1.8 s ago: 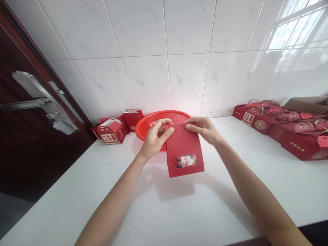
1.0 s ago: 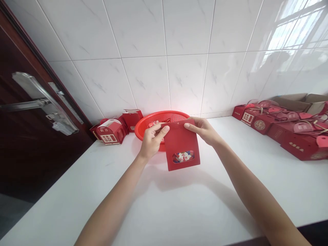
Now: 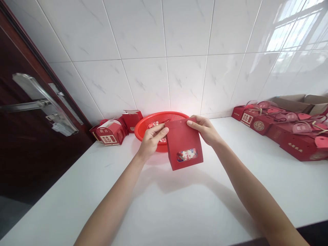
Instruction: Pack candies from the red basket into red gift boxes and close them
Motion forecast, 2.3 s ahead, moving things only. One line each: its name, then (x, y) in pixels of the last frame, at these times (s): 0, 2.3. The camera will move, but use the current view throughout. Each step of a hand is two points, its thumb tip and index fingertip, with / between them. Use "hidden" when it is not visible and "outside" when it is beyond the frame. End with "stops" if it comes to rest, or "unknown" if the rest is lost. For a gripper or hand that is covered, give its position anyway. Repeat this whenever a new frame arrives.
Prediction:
red gift box with candy-filled window: (184, 145) (274, 137)
left hand: (170, 128)/(171, 134) (170, 138)/(174, 139)
right hand: (186, 121)/(187, 126) (269, 123)/(295, 122)

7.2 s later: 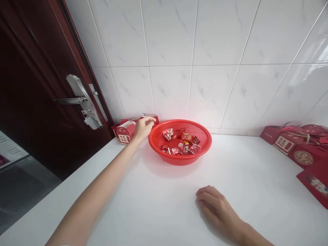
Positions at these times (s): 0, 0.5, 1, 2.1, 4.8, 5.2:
red gift box with white lining: (152, 120) (151, 124) (148, 121) (191, 172) (175, 198) (175, 198)
left hand: (152, 125)/(157, 124) (151, 115)/(150, 115) (140, 111)/(144, 110) (188, 148)/(192, 148) (175, 161)/(174, 152) (189, 142)/(187, 140)
right hand: (203, 200)/(198, 207) (203, 200)/(198, 205) (203, 199)/(198, 206) (205, 190)/(203, 170) (199, 219)/(192, 182) (199, 218)/(192, 183)

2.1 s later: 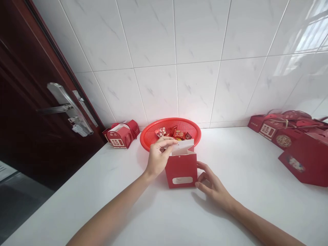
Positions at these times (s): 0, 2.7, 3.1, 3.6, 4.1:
red gift box with white lining: (181, 166) (169, 192) stops
left hand: (175, 144)/(179, 144) (168, 159)/(167, 150) (181, 139)/(179, 137) (176, 155)/(173, 155) (187, 143)/(185, 140)
right hand: (196, 181)/(194, 163) (193, 209)/(185, 176) stops

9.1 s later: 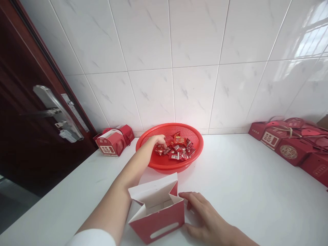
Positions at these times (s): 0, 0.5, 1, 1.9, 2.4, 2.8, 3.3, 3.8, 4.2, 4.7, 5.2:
handful of red wrapped candies: hidden hidden hidden (170, 152) (165, 138) (164, 144) (147, 143) (143, 157) (131, 157) (137, 159) (136, 162)
large red floral candy packet: hidden hidden hidden hidden (167, 143) (166, 150) (154, 149) (160, 170) (155, 163) (160, 163) (163, 160)
right hand: (188, 227)/(177, 197) (188, 227)/(175, 202) (188, 227)/(177, 208) (188, 228)/(177, 211) (188, 226)/(176, 209) (188, 225)/(177, 208) (192, 215)/(181, 202) (177, 184)/(176, 180) (160, 172)/(166, 172) (169, 162)/(169, 164) (171, 166)/(173, 161)

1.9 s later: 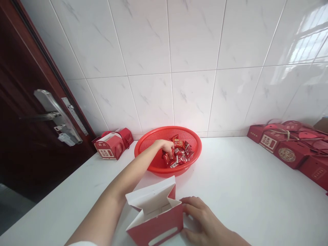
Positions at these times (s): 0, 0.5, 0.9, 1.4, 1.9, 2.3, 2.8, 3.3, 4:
handful of red wrapped candies: (169, 155) (164, 141) (162, 147) (146, 147) (141, 161) (129, 161) (135, 163) (134, 166) (120, 163)
large red floral candy packet: hidden (165, 146) (165, 153) (152, 153) (157, 173) (152, 167) (158, 167) (161, 163) (159, 178)
left hand: (175, 146)/(175, 148) (175, 138)/(169, 138) (173, 140)/(166, 143) (157, 134)/(151, 140) (157, 149)/(154, 155) (145, 142)/(146, 152) (154, 149)/(152, 158) (148, 145)/(148, 160) (129, 137)/(131, 153)
right hand: (187, 234)/(176, 216) (187, 232)/(174, 214) (187, 231)/(175, 213) (190, 221)/(179, 207) (174, 188)/(174, 184) (157, 176)/(163, 176) (166, 166)/(167, 168) (168, 170)/(170, 165) (161, 190)/(170, 187)

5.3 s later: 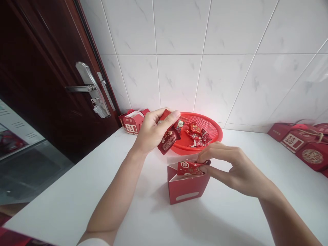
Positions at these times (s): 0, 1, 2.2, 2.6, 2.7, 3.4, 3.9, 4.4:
handful of red wrapped candies: (169, 130) (175, 136) (174, 134) (176, 134) (176, 134) (182, 138) (180, 133) (180, 133)
small red wrapped candy: (180, 125) (188, 133) (200, 154) (197, 158) (197, 158) hidden hidden hidden
red candy packet with round white label: hidden hidden hidden hidden hidden (190, 149) (199, 142) (199, 142)
left hand: (182, 111)/(176, 125) (193, 117)/(186, 132) (189, 115)/(184, 128) (187, 113)/(185, 128) (187, 113)/(185, 127) (200, 123)/(197, 138) (201, 129)/(195, 139) (201, 130)/(194, 140)
right hand: (202, 165)/(195, 168) (202, 159)/(199, 159) (203, 156)/(201, 157) (203, 161)/(198, 164) (203, 161)/(198, 163) (199, 152)/(198, 150) (205, 143)/(209, 147) (207, 141)/(208, 142)

